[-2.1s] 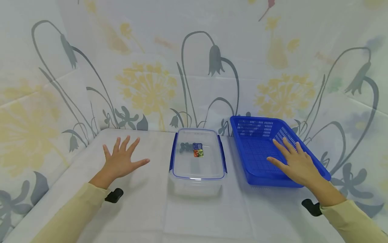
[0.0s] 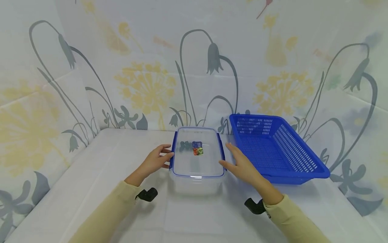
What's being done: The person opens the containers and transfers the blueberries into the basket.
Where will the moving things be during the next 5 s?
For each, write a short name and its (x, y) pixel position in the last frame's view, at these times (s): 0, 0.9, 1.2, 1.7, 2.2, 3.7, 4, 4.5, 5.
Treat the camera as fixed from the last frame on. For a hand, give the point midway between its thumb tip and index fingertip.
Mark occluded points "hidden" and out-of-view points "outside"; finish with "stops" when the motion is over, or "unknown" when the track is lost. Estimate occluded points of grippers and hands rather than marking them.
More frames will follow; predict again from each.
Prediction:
left hand: (175, 149) (175, 150) (174, 150) (171, 151) (172, 157) (177, 159) (178, 159) (177, 165) (177, 164)
right hand: (224, 152) (219, 157) (219, 157) (219, 157) (222, 153) (226, 160) (225, 164) (223, 166) (222, 167)

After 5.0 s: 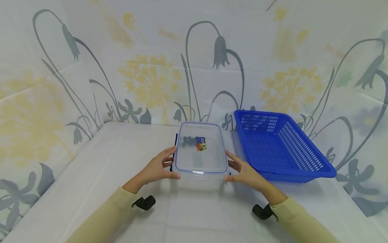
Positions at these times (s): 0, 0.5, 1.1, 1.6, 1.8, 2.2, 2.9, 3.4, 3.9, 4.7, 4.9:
clear plastic lid with blue rim and label: (201, 147) (201, 147) (201, 144) (200, 137) (197, 134) (189, 130) (165, 132) (151, 135) (137, 136) (131, 149) (132, 152)
left hand: (181, 160) (180, 159) (180, 158) (178, 151) (175, 148) (165, 139) (142, 139) (127, 142) (110, 144) (106, 156) (108, 158)
right hand: (226, 164) (226, 162) (226, 161) (227, 151) (225, 149) (216, 146) (192, 150) (177, 152) (161, 153) (152, 166) (152, 168)

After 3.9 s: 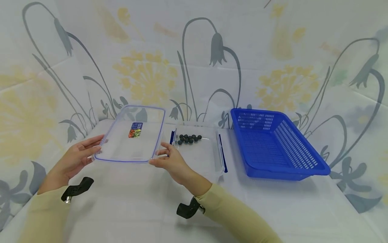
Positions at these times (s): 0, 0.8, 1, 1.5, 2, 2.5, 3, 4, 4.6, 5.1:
clear plastic lid with blue rim and label: (133, 134) (127, 147) (127, 151) (127, 155) stops
clear plastic container with blue latches: (196, 155) (196, 155) (196, 155) (196, 155) (196, 155) (196, 155) (196, 155) (198, 157) (203, 161) (203, 160)
left hand: (105, 143) (101, 154) (102, 157) (107, 163) (106, 161) (130, 149) (159, 146) (178, 154) (182, 160) (181, 160)
right hand: (157, 152) (148, 164) (148, 167) (148, 171) (147, 173) (150, 161) (163, 155) (190, 139) (197, 131) (198, 137)

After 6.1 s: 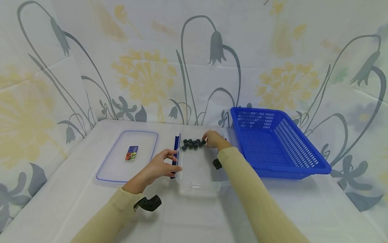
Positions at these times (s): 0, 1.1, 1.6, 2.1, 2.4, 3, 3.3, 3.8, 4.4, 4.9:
blueberry: hidden (198, 146) (195, 133) (217, 121) (234, 120) (259, 123) (263, 129) (249, 142) (249, 142) hidden
right hand: (207, 143) (200, 147) (198, 134) (219, 121) (235, 120) (259, 124) (263, 130) (265, 129) (246, 118) (227, 119)

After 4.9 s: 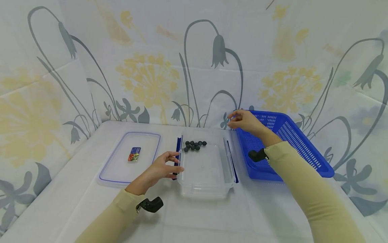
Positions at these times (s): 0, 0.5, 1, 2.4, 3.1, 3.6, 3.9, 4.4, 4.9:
blueberry: hidden hidden hidden (196, 145) (188, 145) (204, 129) (224, 122) (256, 125) (266, 131)
right hand: (229, 121) (212, 124) (200, 130) (199, 151) (191, 146) (206, 131) (225, 124) (256, 127) (267, 133)

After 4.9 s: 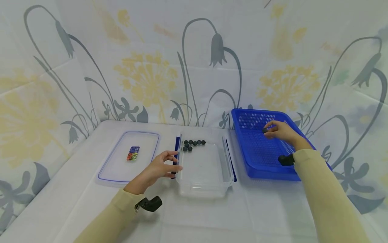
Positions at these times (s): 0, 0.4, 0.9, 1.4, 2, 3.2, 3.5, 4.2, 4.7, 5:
blueberry: (265, 130) (268, 137) (249, 146) hidden hidden hidden hidden hidden hidden hidden
blueberry: (203, 142) (203, 142) (203, 142) (203, 142) (203, 142) (203, 142) (203, 142) (202, 145) (197, 144) (199, 129)
right hand: (266, 132) (268, 137) (268, 128) (244, 117) (212, 119) (204, 139) (206, 143) (204, 146) (200, 144) (202, 130)

